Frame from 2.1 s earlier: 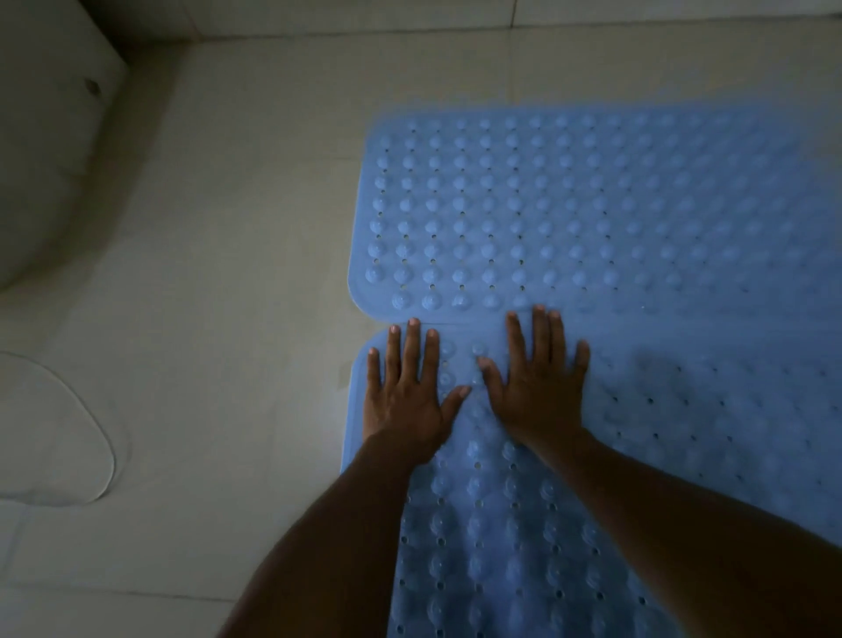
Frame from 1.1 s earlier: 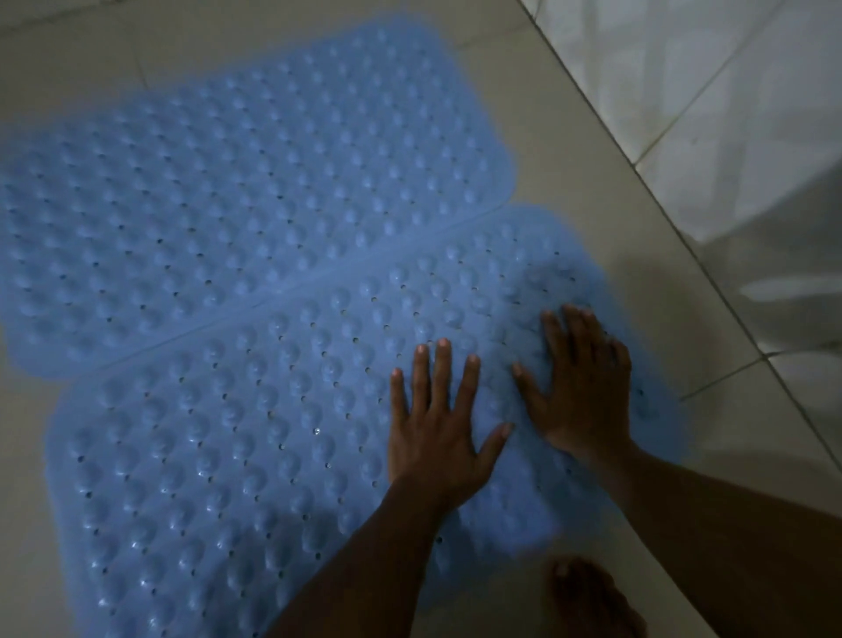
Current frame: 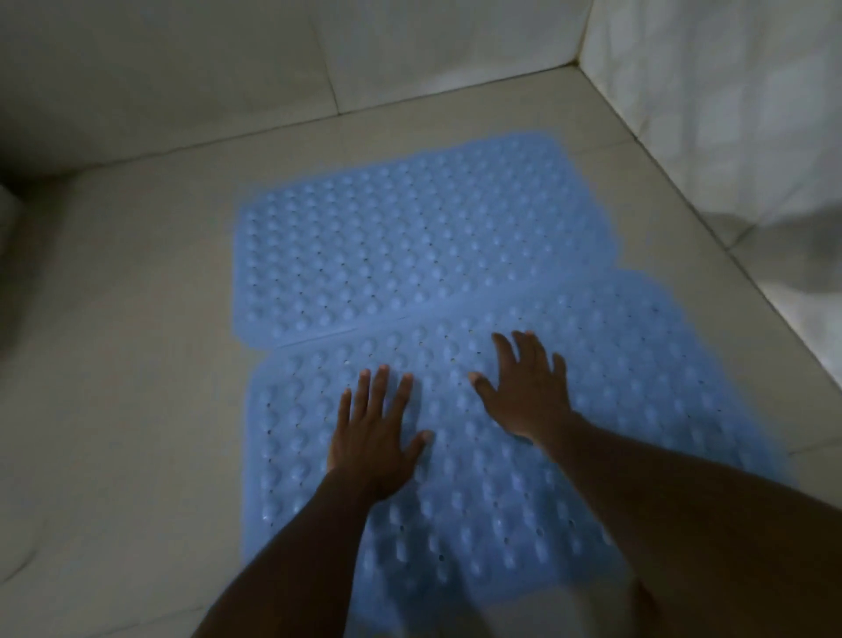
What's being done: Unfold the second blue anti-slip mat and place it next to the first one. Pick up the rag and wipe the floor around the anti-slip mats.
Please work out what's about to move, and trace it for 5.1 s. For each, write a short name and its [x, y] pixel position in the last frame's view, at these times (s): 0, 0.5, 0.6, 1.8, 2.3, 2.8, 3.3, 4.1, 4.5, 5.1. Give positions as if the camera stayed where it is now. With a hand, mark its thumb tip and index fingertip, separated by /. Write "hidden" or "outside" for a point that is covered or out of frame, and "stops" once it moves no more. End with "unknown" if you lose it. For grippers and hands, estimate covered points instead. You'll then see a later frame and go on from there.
left hand: [427, 429]/[405, 378] [353, 487]/[330, 430] [356, 489]/[331, 433] [334, 439]/[330, 417] [273, 92]/[284, 91] outside unknown
right hand: [475, 370]/[498, 331] [373, 471]/[391, 408] [370, 476]/[388, 408] [381, 403]/[393, 388] [326, 65]/[328, 59] outside unknown

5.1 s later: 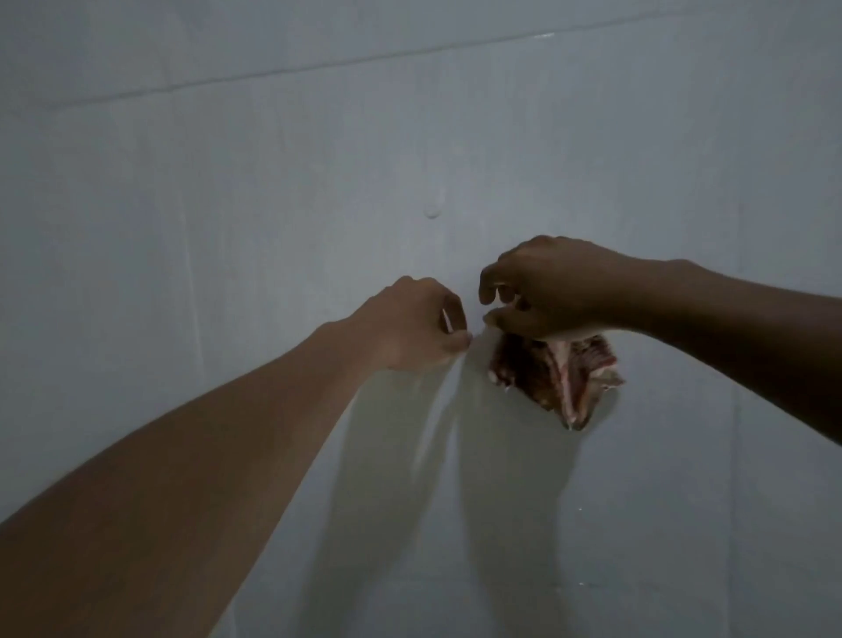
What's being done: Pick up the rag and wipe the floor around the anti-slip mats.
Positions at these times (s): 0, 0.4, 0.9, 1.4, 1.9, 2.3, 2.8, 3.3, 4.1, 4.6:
red checkered rag: [555, 371] [551, 356] [524, 293] [372, 425] [13, 557] outside hidden hidden hidden hidden
left hand: [471, 333]/[467, 337] [524, 324]/[504, 325] [474, 268]/[458, 269] [317, 394]/[327, 411] outside unknown
right hand: [484, 320]/[479, 303] [547, 331]/[577, 324] [563, 227]/[561, 235] [415, 362]/[431, 381] [92, 460]/[91, 488] outside unknown

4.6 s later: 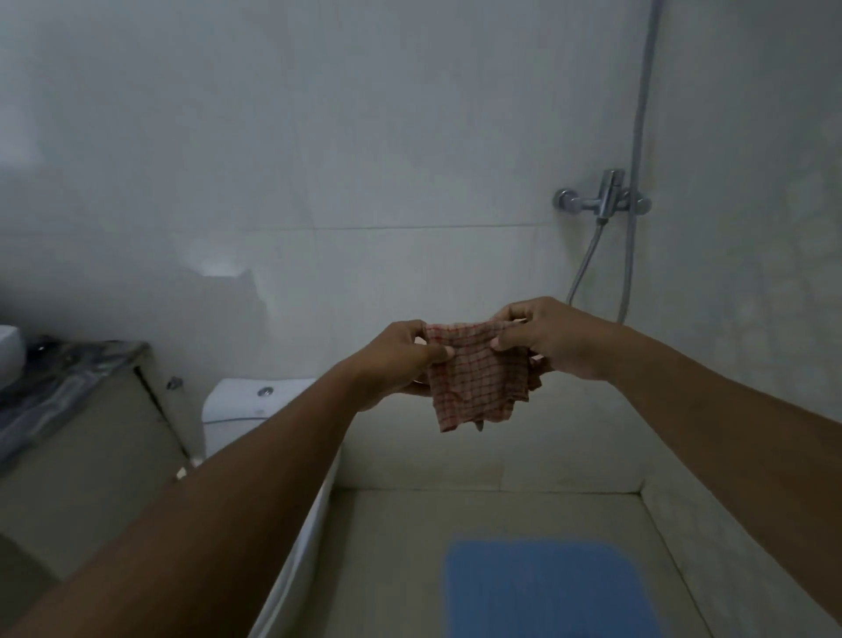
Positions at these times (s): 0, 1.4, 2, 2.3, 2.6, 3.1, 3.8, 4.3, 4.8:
red checkered rag: [476, 371] outside outside outside [432, 633] [433, 588] [440, 532] [468, 515] [506, 525]
left hand: [447, 351]/[449, 346] outside outside outside outside/[432, 620] [444, 599]/[434, 578] [451, 546]/[444, 539] [476, 532]/[476, 532] [509, 543]/[507, 529]
right hand: [494, 345]/[490, 342] outside outside outside [464, 608]/[467, 589] [471, 586]/[477, 565] [470, 586]/[476, 566] [522, 585]/[533, 571] [520, 584]/[532, 570]

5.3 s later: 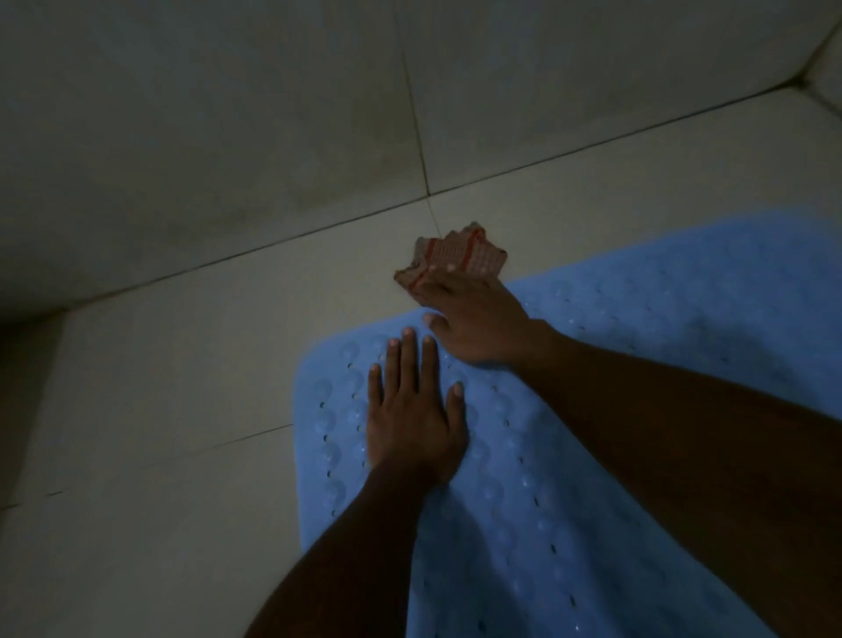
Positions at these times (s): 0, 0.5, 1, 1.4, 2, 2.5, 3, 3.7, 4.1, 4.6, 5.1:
red checkered rag: [454, 259] [646, 211] [793, 189] outside outside outside outside outside outside outside outside
left hand: [457, 379]/[423, 332] [581, 376]/[538, 318] [799, 423]/[753, 350] [790, 425]/[744, 353] outside outside outside outside outside outside outside
right hand: [433, 311]/[419, 276] [650, 259]/[621, 214] [784, 220]/[757, 176] outside outside outside outside outside outside outside outside

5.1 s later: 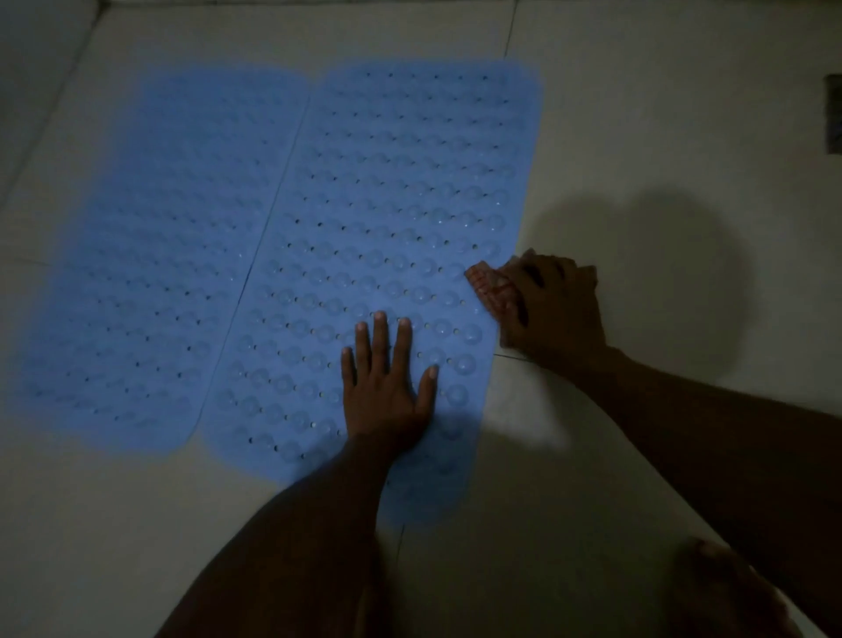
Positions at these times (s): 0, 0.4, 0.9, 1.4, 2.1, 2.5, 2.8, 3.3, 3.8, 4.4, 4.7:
red checkered rag: [524, 284] [523, 283] [521, 337] [474, 531] [433, 559] [249, 510] [222, 499] outside outside outside outside
left hand: [431, 367]/[398, 318] [431, 368]/[399, 321] [432, 400]/[403, 355] [427, 491]/[411, 443] [429, 585]/[422, 532] [255, 528]/[238, 497] [223, 501]/[202, 511] outside outside outside outside
right hand: [514, 299]/[514, 272] [510, 293]/[517, 271] [512, 355]/[522, 329] [470, 495]/[492, 502] [376, 440]/[377, 399] [373, 447]/[378, 396] [378, 445]/[382, 398] [37, 463]/[32, 461] outside outside outside

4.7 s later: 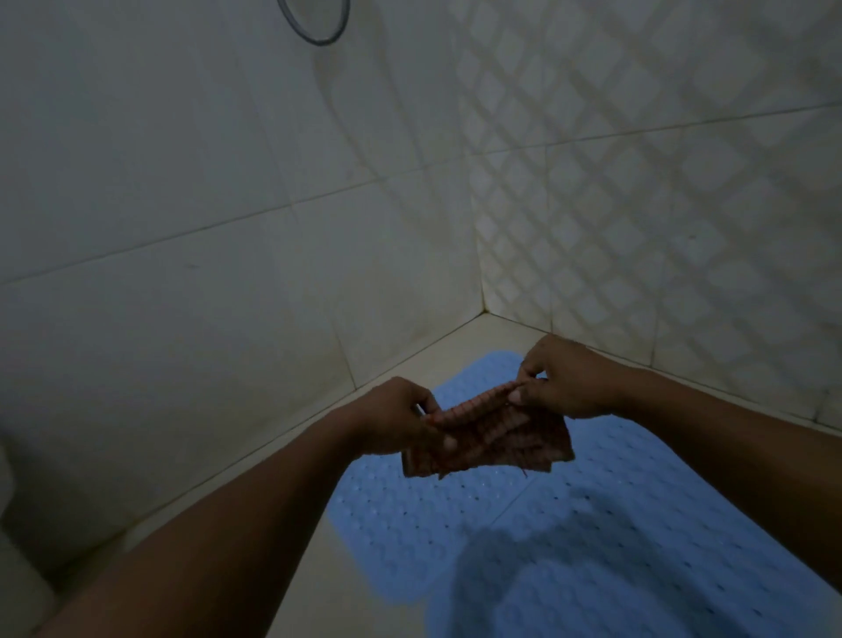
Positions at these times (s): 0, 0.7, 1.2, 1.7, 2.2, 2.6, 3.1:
red checkered rag: [487, 431] [505, 307] outside hidden hidden hidden hidden
left hand: [455, 443]/[440, 431] [445, 293]/[445, 310] outside unknown
right hand: [508, 391]/[526, 404] [529, 276]/[541, 278] outside unknown

